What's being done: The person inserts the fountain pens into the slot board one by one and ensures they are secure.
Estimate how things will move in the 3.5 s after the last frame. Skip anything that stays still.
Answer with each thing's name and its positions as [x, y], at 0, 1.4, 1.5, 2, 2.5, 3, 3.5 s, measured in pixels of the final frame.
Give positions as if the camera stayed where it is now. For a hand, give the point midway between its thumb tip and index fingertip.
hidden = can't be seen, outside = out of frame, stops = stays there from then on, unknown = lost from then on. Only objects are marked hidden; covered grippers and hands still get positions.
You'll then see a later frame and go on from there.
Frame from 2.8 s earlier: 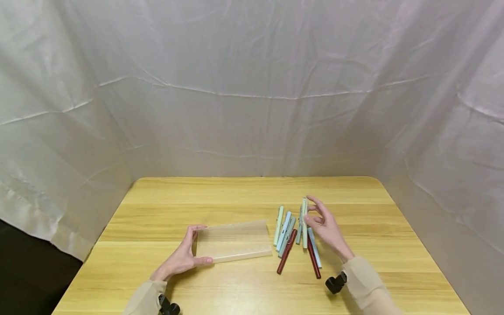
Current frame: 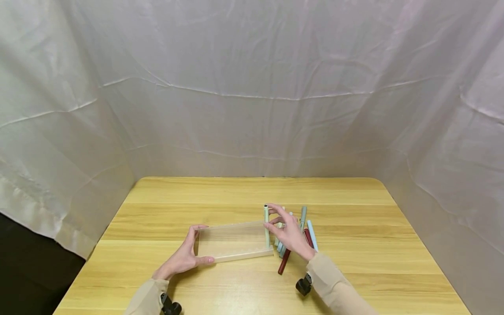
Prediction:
right hand: [266, 215] [264, 214] [264, 214] [265, 213] [264, 213] [270, 214] [290, 222]

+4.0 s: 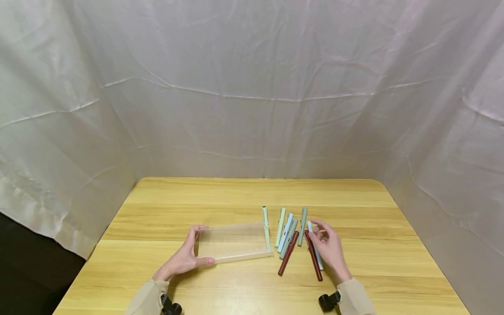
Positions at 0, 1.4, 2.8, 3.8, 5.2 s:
light blue fountain pen: [316, 248] [315, 248] [317, 246] [318, 243] [300, 232]
right hand: [311, 227] [314, 235] [315, 234] [317, 225] [304, 218]

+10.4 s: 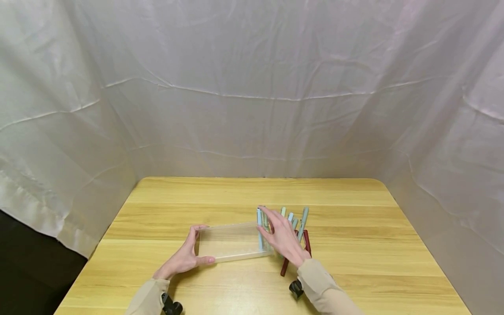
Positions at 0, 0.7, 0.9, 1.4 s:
right hand: [259, 217] [258, 216] [258, 215] [280, 218]

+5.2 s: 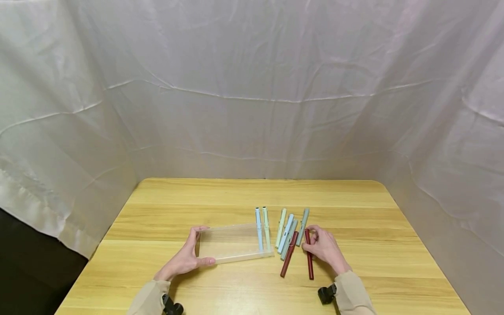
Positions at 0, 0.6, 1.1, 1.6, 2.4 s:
dark red fountain pen: [310, 255] [310, 252] [310, 249] [307, 241] [294, 230]
right hand: [307, 238] [307, 234] [309, 229] [305, 222] [294, 215]

